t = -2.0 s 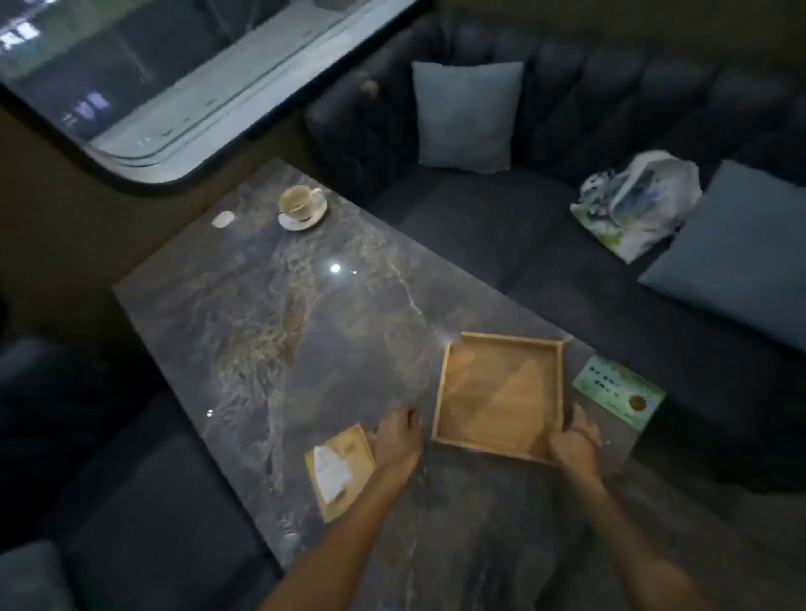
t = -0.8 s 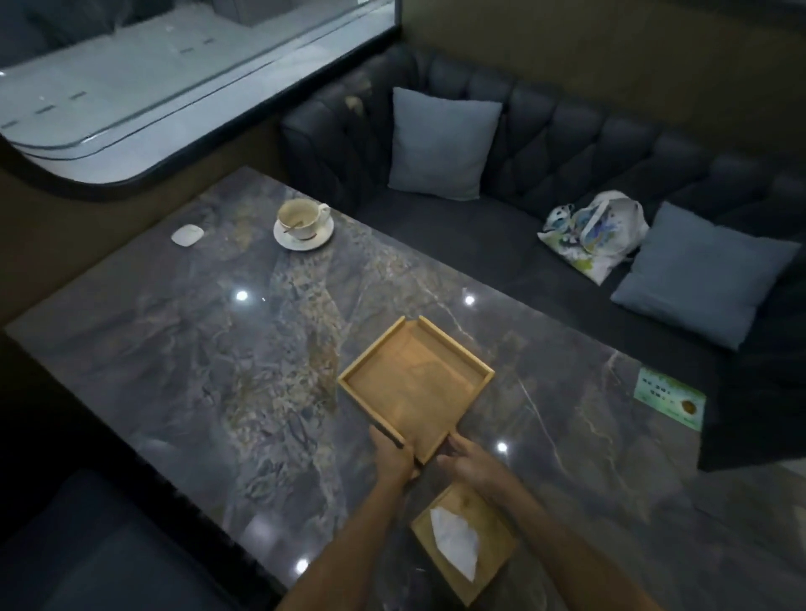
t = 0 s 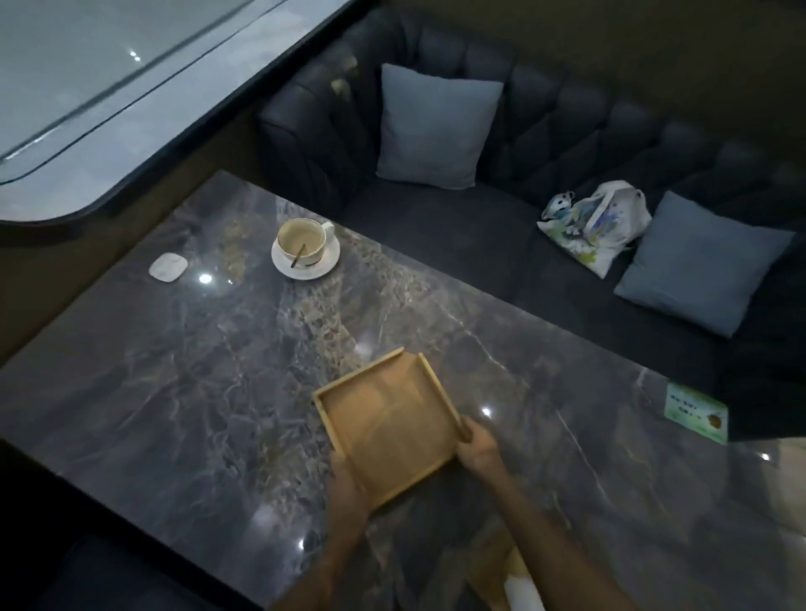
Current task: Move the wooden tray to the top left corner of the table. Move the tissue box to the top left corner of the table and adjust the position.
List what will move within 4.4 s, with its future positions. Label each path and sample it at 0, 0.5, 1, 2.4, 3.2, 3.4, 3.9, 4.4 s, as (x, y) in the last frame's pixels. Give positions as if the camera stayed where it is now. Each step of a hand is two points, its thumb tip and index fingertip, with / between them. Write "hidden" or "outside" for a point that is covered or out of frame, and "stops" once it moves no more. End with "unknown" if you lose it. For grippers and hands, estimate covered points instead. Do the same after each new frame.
square wooden tray: (390, 426) (318, 446) (207, 412) (120, 329) (108, 316) stops
left hand: (354, 473)/(348, 466) (265, 505)/(259, 529) (160, 462)/(156, 464) (48, 356)/(39, 362) (98, 358)/(89, 340) (95, 381)/(87, 355) (250, 427)/(267, 400) (453, 584)/(446, 567)
right hand: (457, 449)/(453, 434) (378, 485)/(384, 443) (241, 425)/(265, 396) (152, 309)/(179, 318) (111, 353)/(137, 337) (103, 364)/(129, 339) (324, 443)/(343, 428) outside

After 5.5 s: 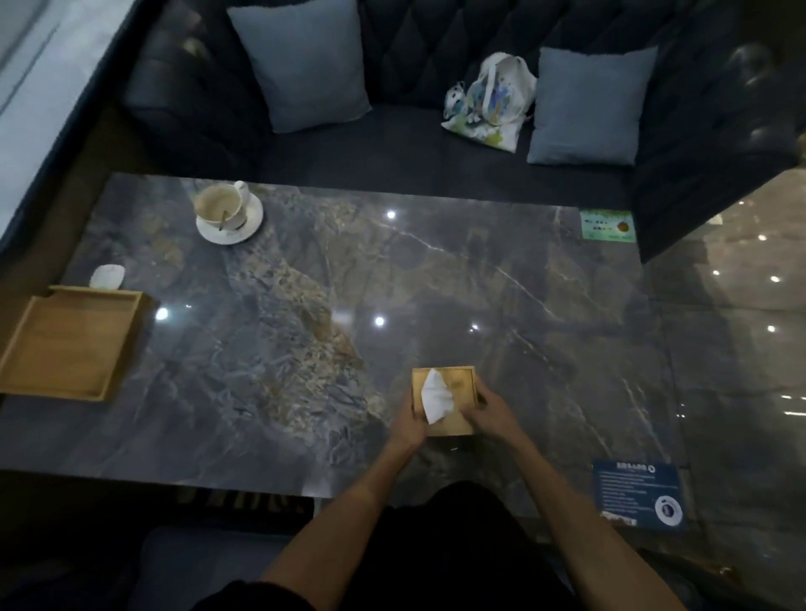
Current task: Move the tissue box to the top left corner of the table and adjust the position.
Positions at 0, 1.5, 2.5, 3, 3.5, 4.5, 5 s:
wooden tissue box: (445, 401) (43, 459) outside outside outside outside outside
left hand: (434, 404)/(426, 387) (14, 494)/outside outside outside outside outside outside
right hand: (458, 406)/(472, 378) (55, 485)/(93, 442) (8, 419)/(27, 424) (69, 364)/(92, 364) (104, 371)/(123, 362) (7, 430)/outside (1, 419)/(5, 395)

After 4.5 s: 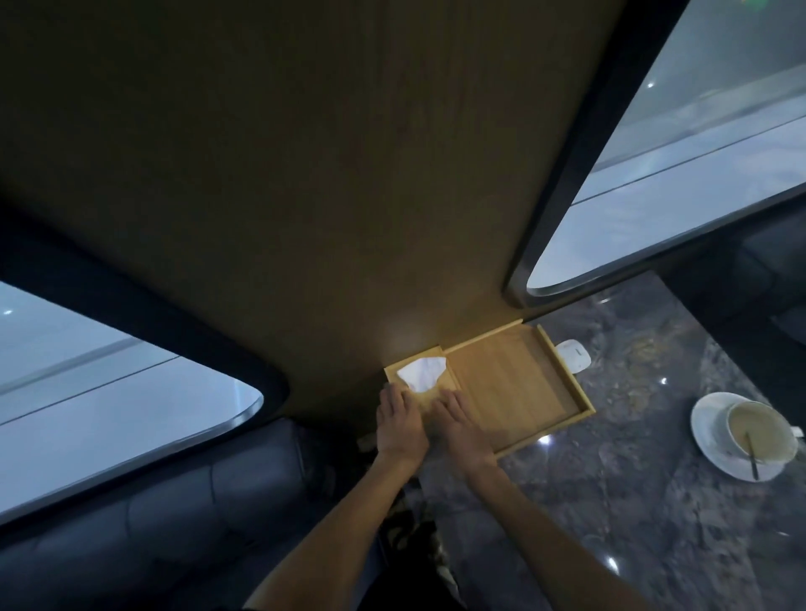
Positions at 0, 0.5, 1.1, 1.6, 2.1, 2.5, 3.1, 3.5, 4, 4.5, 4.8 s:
left hand: (416, 419)/(403, 388) (418, 447)/(418, 420) (465, 493)/(453, 477) outside/(466, 567) (461, 572)/(457, 536) (460, 542)/(452, 514) (431, 433)/(426, 428) (431, 410)/(426, 403) (448, 457)/(426, 412) (437, 450)/(414, 408) (442, 451)/(413, 407)
right hand: (446, 429)/(439, 392) (464, 436)/(471, 407) (523, 504)/(543, 445) outside/(599, 568) (555, 593)/(581, 514) (574, 567)/(594, 516) (573, 448)/(569, 461) (591, 415)/(556, 410) (474, 473)/(477, 432) (459, 438)/(463, 394) (449, 448)/(442, 401)

